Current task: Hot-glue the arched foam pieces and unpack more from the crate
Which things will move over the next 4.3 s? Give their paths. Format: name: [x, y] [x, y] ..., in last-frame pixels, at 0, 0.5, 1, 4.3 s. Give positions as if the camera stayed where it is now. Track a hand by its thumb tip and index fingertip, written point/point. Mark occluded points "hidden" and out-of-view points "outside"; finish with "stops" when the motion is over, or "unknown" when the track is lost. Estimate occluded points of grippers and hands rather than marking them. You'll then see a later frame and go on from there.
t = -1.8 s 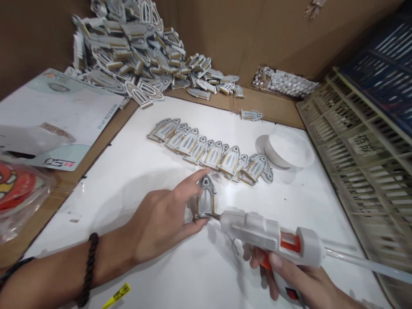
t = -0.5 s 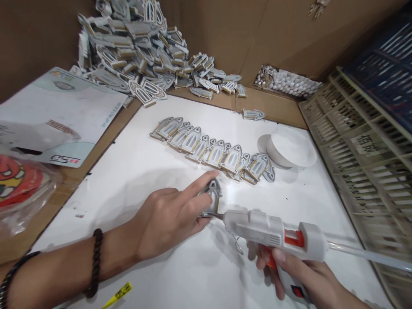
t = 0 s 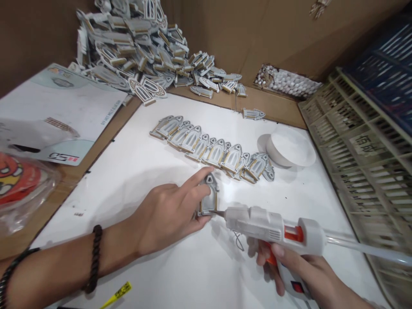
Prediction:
white hot glue gun: [277, 232] [277, 231] [276, 232] [298, 218]
left hand: [201, 207]/[205, 199] [201, 208]/[205, 197] [200, 209]/[203, 197] [197, 205]/[196, 188]
right hand: [268, 243]/[259, 266] [268, 237]/[261, 265] [268, 238]/[260, 263] [292, 232]/[289, 232]

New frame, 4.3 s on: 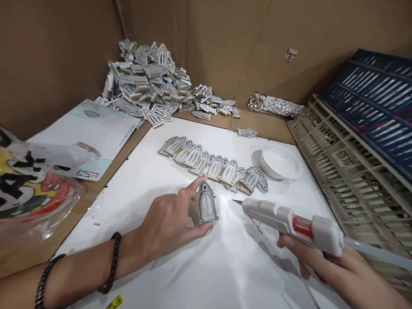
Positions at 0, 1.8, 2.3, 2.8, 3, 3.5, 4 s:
white hot glue gun: [290, 225] [273, 212] [281, 219] [273, 233] [274, 232] [270, 232] [270, 233]
left hand: [201, 215]/[199, 199] [200, 218]/[197, 216] [201, 215]/[183, 217] [203, 218]/[188, 213] [201, 219]/[193, 211] [207, 220]/[206, 195] [208, 219]/[208, 186]
right hand: [283, 237]/[284, 240] [267, 217]/[267, 235] [279, 229]/[269, 248] [270, 242]/[264, 266] [271, 241]/[269, 267] [268, 241]/[265, 269] [265, 242]/[268, 271]

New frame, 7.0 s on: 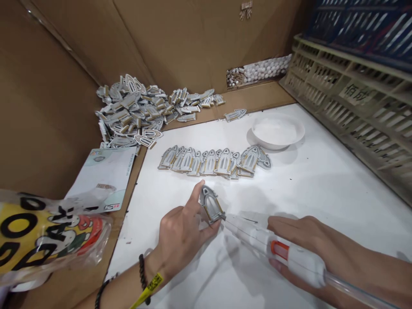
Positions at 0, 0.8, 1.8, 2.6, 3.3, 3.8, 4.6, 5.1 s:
white hot glue gun: [272, 246] [274, 231] [271, 237] [283, 218] [340, 194] [349, 191] [353, 193] [349, 195]
grey arched foam piece: [211, 205] [212, 205] [212, 204] [214, 204] [210, 205] [206, 206] [207, 205] [217, 212]
left hand: [212, 214]/[203, 183] [212, 216]/[201, 183] [212, 217]/[202, 182] [212, 216]/[202, 184] [204, 209]/[199, 205] [201, 210]/[197, 208] [202, 209]/[198, 205] [212, 221]/[206, 212]
right hand: [276, 261]/[286, 268] [271, 241]/[290, 262] [270, 245]/[288, 264] [284, 225]/[305, 242] [324, 190]/[318, 198] [325, 188]/[308, 180] [323, 188]/[315, 180] [341, 208]/[347, 197]

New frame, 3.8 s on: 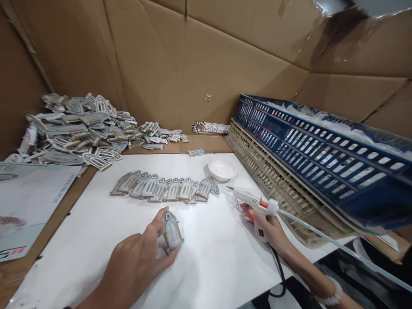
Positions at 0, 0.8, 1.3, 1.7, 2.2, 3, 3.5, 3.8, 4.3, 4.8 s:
grey arched foam piece: [171, 232] [171, 232] [178, 241] [183, 254] [183, 258] stops
left hand: [165, 237]/[163, 234] [165, 238]/[162, 233] [172, 253]/[168, 241] [178, 272]/[176, 244] [180, 276]/[182, 245] [181, 279]/[179, 247] stops
right hand: [250, 208]/[243, 206] [249, 208]/[246, 205] [258, 221]/[262, 216] [227, 286]/[216, 268] [197, 300]/[183, 270] [195, 296]/[185, 270] [195, 294]/[186, 268] [201, 278]/[193, 261] [197, 273]/[188, 272] [189, 270]/[189, 274]

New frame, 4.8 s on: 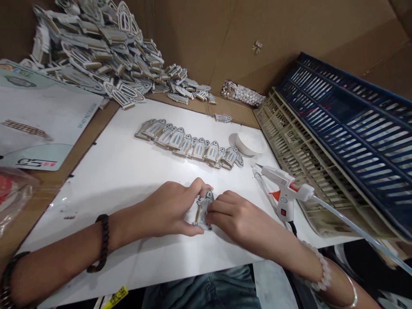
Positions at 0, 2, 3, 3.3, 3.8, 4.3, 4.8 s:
left hand: [201, 226]/[200, 200] [201, 226]/[201, 200] [201, 223]/[201, 199] [200, 224]/[200, 200] [197, 219]/[212, 196] [195, 216]/[213, 197] [195, 216]/[214, 194]
right hand: [210, 220]/[208, 223] [217, 236]/[209, 227] [219, 234]/[210, 228] [219, 231]/[211, 225] [212, 228]/[215, 230] [213, 226]/[217, 233] [218, 226]/[215, 232]

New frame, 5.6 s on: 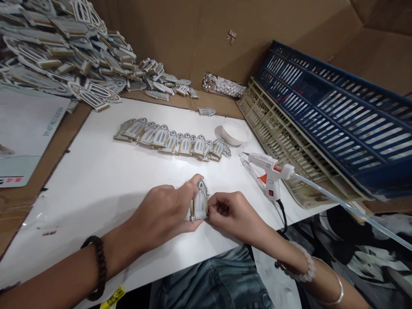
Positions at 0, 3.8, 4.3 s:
white hot glue gun: [272, 171] hidden [251, 228]
grey arched foam piece: [200, 202] [192, 188] [192, 188]
left hand: [192, 209]/[202, 186] [189, 198]/[189, 172] [188, 198]/[193, 180]

